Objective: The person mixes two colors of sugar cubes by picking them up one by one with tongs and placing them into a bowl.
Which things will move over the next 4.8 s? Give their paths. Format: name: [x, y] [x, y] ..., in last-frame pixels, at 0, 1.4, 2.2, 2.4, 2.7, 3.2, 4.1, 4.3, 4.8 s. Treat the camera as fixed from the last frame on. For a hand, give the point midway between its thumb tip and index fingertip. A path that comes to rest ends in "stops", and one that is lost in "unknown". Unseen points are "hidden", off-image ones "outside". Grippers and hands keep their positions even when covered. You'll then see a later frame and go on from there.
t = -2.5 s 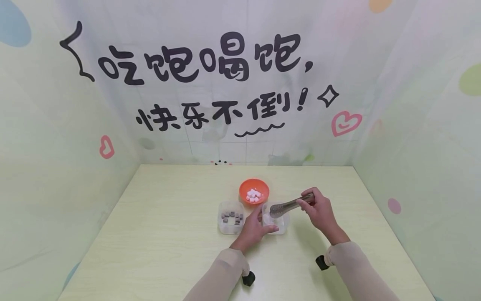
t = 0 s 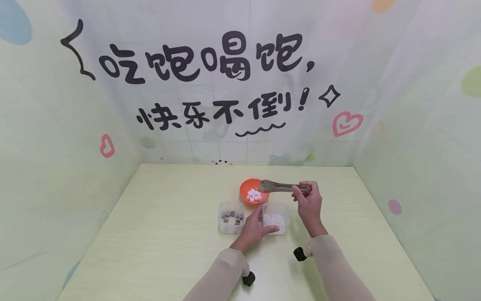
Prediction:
metal tongs: [285, 187] [283, 196] [276, 201] [275, 200] [270, 203] [264, 207] [254, 212] [253, 214] [249, 215]
left hand: [265, 214] [260, 220] [258, 231] [258, 233] [254, 238] [243, 244] [220, 238] [217, 234] [214, 219]
right hand: [290, 185] [290, 195] [280, 200] [279, 200] [275, 202] [270, 205] [258, 209] [256, 210] [252, 212]

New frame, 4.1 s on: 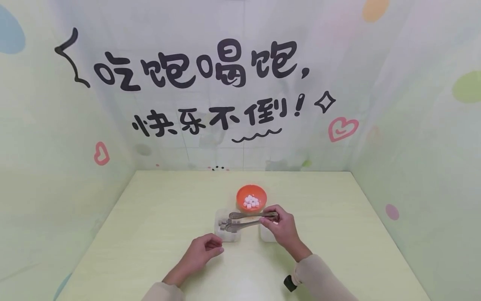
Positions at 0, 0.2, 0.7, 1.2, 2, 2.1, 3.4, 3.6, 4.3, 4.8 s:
metal tongs: [251, 219] [250, 220] [246, 222] [245, 222] [241, 221] [241, 222] [239, 221] [239, 220] [246, 212] [254, 205]
brown sugar cube: hidden hidden hidden hidden hidden hidden hidden hidden [226, 217] [232, 208]
left hand: [216, 245] [213, 242] [210, 226] [215, 219] [220, 217] stops
right hand: [255, 215] [253, 216] [249, 219] [245, 218] [239, 220] [239, 220] [238, 218] [239, 217] [248, 210] [258, 204]

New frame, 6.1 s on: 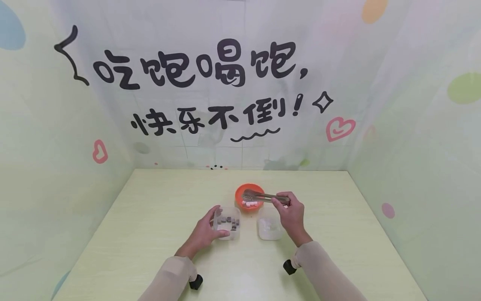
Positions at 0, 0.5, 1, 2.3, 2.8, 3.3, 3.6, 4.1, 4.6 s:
metal tongs: [265, 197] [249, 209] [241, 219] [239, 219] [238, 220] [238, 220] [240, 217] [246, 212] [252, 205]
right hand: [268, 197] [254, 207] [243, 215] [238, 221] [236, 223] [237, 221] [240, 219] [247, 213] [253, 207]

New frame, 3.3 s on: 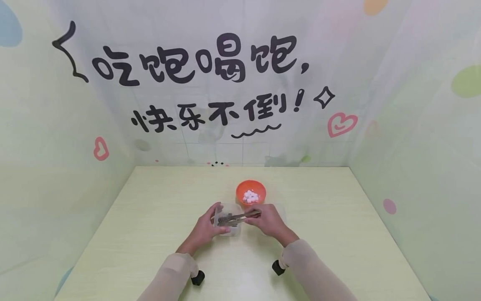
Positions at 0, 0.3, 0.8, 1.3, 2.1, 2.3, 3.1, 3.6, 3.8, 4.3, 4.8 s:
metal tongs: [239, 217] [241, 214] [246, 208] [253, 202] [264, 196] [265, 196] [256, 199] [243, 214] [242, 215] stops
right hand: [238, 218] [240, 216] [247, 210] [253, 204] [263, 198] [264, 198] [256, 202] [244, 213] [240, 215] [237, 216] [236, 216]

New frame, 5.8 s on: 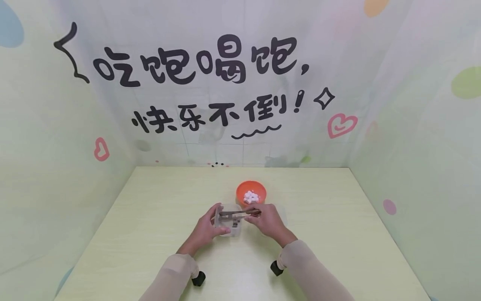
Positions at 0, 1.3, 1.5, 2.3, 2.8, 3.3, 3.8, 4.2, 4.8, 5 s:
metal tongs: [240, 214] [256, 199] [259, 199] [266, 196] [258, 198] [252, 205] [246, 212] [242, 214] stops
right hand: [237, 216] [256, 202] [260, 201] [266, 199] [258, 202] [252, 206] [245, 213] [241, 215] [237, 215] [237, 216]

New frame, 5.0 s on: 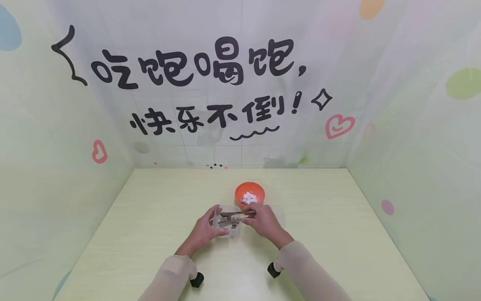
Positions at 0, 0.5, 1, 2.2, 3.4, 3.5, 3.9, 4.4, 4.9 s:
metal tongs: [238, 217] [237, 216] [240, 214] [258, 200] [266, 198] [265, 198] [260, 201] [252, 207] [246, 213]
brown sugar cube: hidden hidden [221, 214] [237, 198] hidden hidden hidden hidden hidden
right hand: [235, 217] [236, 218] [239, 215] [258, 203] [264, 201] [263, 202] [259, 204] [253, 208] [247, 213]

